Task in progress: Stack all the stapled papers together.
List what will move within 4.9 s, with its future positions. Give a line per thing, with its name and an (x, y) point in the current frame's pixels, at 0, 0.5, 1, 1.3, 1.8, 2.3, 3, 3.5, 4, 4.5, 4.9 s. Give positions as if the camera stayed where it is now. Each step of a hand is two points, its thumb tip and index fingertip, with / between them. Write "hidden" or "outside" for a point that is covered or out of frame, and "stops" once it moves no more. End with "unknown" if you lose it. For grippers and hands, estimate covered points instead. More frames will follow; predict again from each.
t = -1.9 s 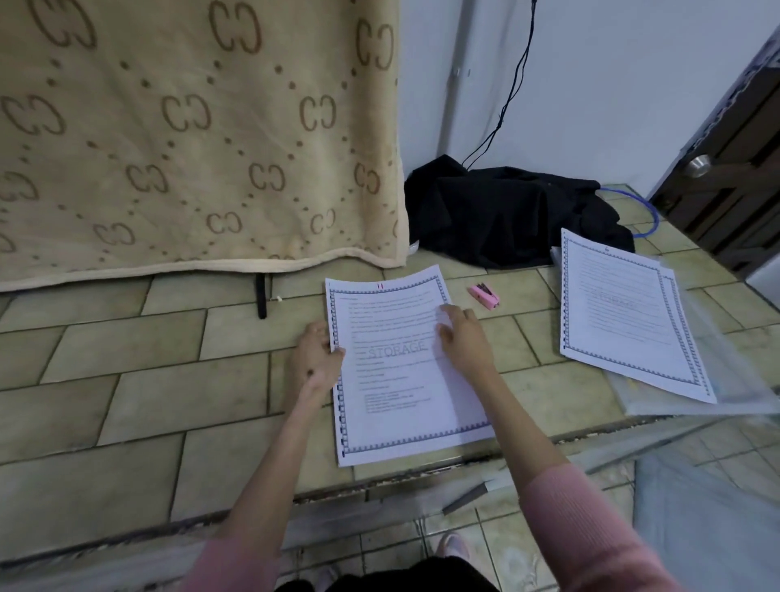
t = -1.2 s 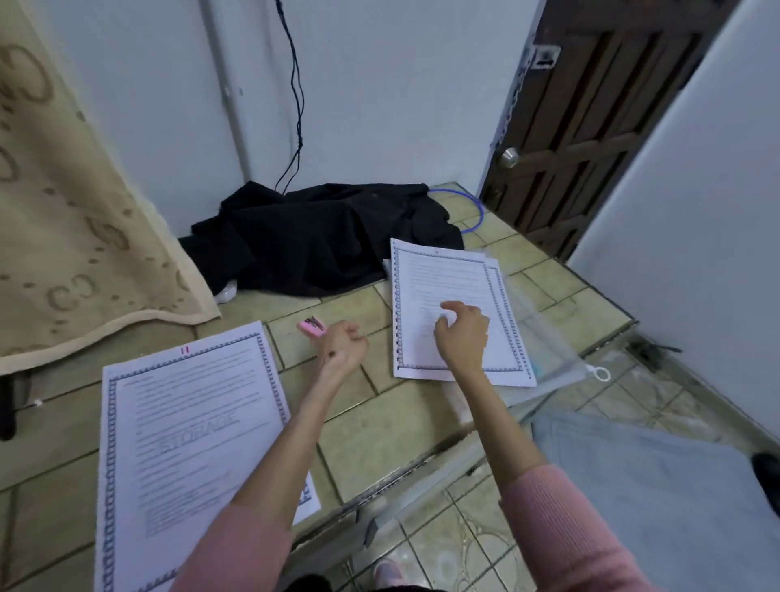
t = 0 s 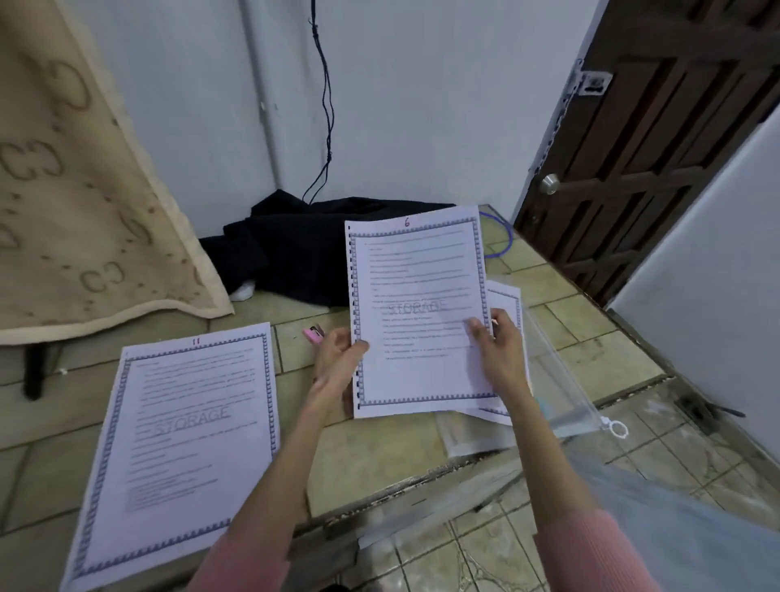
stapled papers numbered 6: (418, 312) (199, 399) (193, 426) (192, 431) (192, 431) (192, 431) hidden hidden hidden hidden hidden
stapled papers numbered 1: (506, 336) (506, 336) (506, 336) (506, 336) (465, 332) (405, 283) (219, 421) (197, 429) (192, 445) (108, 303) (161, 320)
left hand: (365, 341)/(358, 333) (134, 418)/(124, 408) (136, 449)/(106, 437) (259, 373)/(250, 350) (407, 364)/(402, 356) (322, 366)/(326, 343) (148, 437)/(136, 451) (178, 433)/(158, 400) (146, 430)/(137, 432) (79, 324)/(62, 316) (128, 384)/(129, 377)
right hand: (470, 320)/(470, 319) (268, 382)/(271, 372) (263, 409)/(282, 388) (369, 364)/(379, 346) (490, 385)/(503, 378) (443, 333)/(437, 333) (277, 415)/(289, 407) (232, 419)/(259, 381) (255, 410)/(271, 406) (188, 318)/(196, 278) (227, 371)/(224, 348)

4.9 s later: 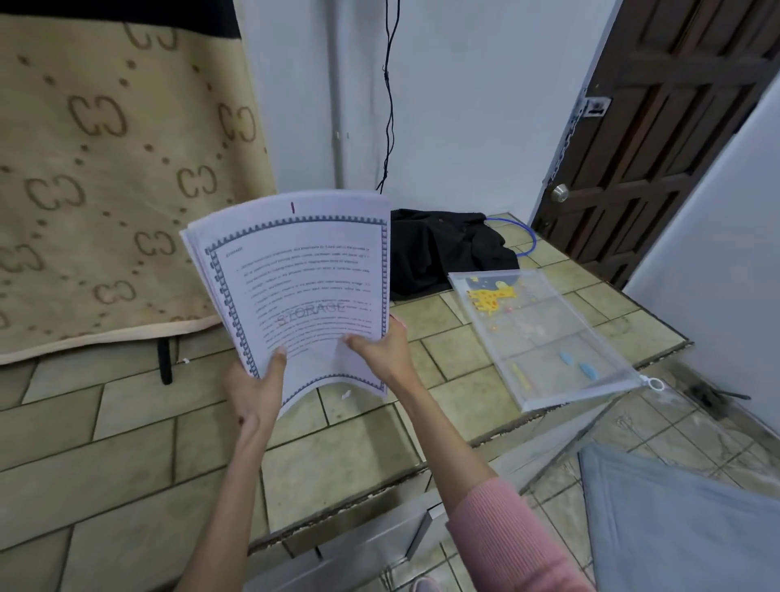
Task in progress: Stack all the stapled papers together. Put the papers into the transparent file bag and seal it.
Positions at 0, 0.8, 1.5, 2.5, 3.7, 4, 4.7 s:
stapled papers numbered 1: (307, 299) (329, 401) stops
transparent giraffe file bag: (537, 334) (537, 334) (535, 329) (520, 257) (265, 333) (250, 342) (240, 335)
left hand: (282, 351)/(276, 348) (307, 403)/(287, 374) (497, 361)/(488, 340) (428, 335)/(418, 324) (130, 265)/(130, 270) (106, 272)/(111, 286) (236, 243)/(188, 290)
right hand: (352, 341)/(349, 322) (414, 361)/(422, 344) (554, 345)/(551, 347) (529, 228)/(516, 226) (388, 252)/(383, 243) (383, 249)/(386, 246) (349, 258)/(354, 255)

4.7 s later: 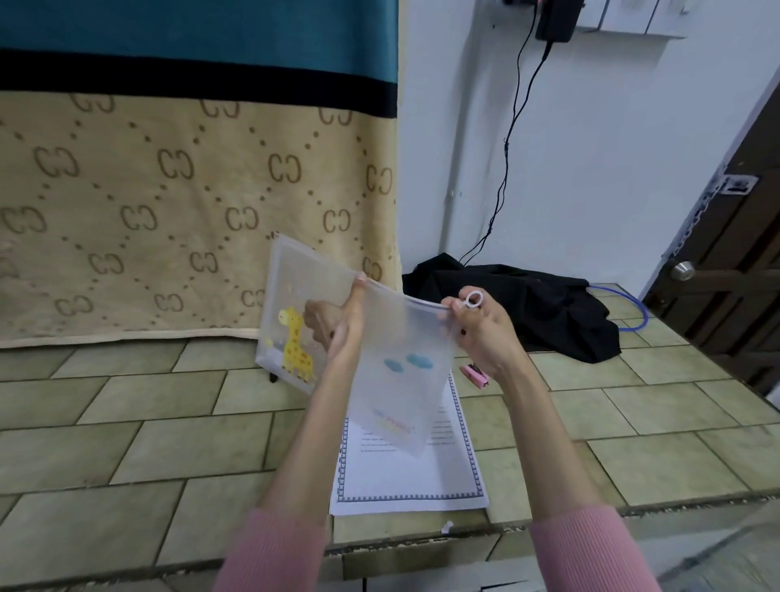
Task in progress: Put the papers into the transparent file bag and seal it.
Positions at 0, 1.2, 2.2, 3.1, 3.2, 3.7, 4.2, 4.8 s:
stapled papers numbered 1: (408, 446) (408, 446) (400, 426) (437, 462) (425, 452) (388, 431) (374, 431) (369, 437)
transparent giraffe file bag: (360, 348) (288, 405) (261, 433) (260, 439) (259, 443) (238, 452) (233, 431) (235, 429)
left hand: (361, 274)/(314, 306) (340, 352)/(333, 354) (323, 409)/(330, 413) (318, 416)/(320, 409) (326, 422)/(326, 413) (318, 466)/(308, 420) (284, 487)/(296, 462) (277, 491)/(285, 467)
right hand: (452, 301)/(458, 299) (374, 426)/(354, 428) (429, 415)/(430, 418) (465, 438)/(466, 442) (455, 435)/(455, 440) (421, 432)/(418, 435) (409, 438)/(405, 439) (413, 439)/(411, 435)

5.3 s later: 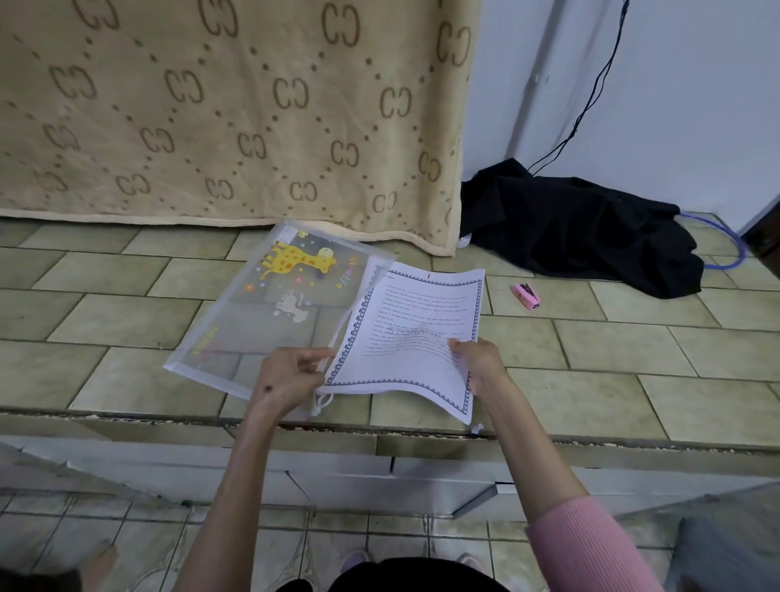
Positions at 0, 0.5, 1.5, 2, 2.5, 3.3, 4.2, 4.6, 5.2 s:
stapled papers numbered 1: (408, 336) (390, 330) (377, 332) (355, 326) (339, 332) (339, 332) (404, 268) (409, 288) (388, 289)
transparent giraffe file bag: (283, 311) (293, 322) (355, 336) (354, 331) (337, 331) (339, 335) (408, 268) (410, 285) (390, 283)
left hand: (318, 378)/(332, 350) (354, 372)/(367, 351) (308, 328)/(313, 335) (317, 337)/(309, 331) (393, 347)/(382, 318) (428, 424)/(418, 374) (252, 172)/(259, 173) (263, 210)/(266, 207) (252, 201)/(250, 202)
right hand: (445, 346)/(444, 342) (425, 336)/(424, 333) (416, 326)/(409, 327) (394, 306)/(379, 321) (432, 409)/(425, 386) (433, 405)/(427, 398) (333, 184)/(334, 159) (249, 187)/(269, 198) (408, 200)/(418, 208)

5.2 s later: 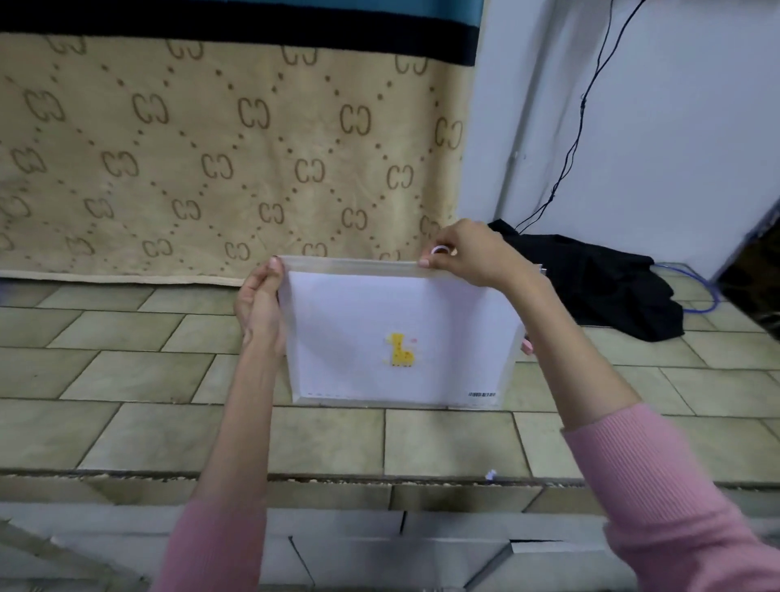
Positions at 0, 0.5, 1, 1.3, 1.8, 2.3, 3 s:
stapled papers numbered 1: (400, 338) (390, 336) (370, 304) (382, 329) (393, 380) stops
transparent giraffe file bag: (402, 332) (390, 331) (373, 299) (386, 327) (397, 380) stops
small pink stapler: (528, 347) (528, 347) (528, 347) (528, 347) (528, 347) (517, 338) (413, 355)
left hand: (280, 261)/(279, 262) (270, 258)/(274, 258) (315, 257)/(312, 260) (427, 364)/(434, 357) (372, 383)/(356, 357) stops
right hand: (419, 259)/(427, 265) (519, 264)/(520, 270) (412, 218)/(405, 246) (448, 317)/(427, 302) (460, 395)/(464, 388) (521, 345)/(520, 336) (415, 364)/(414, 352)

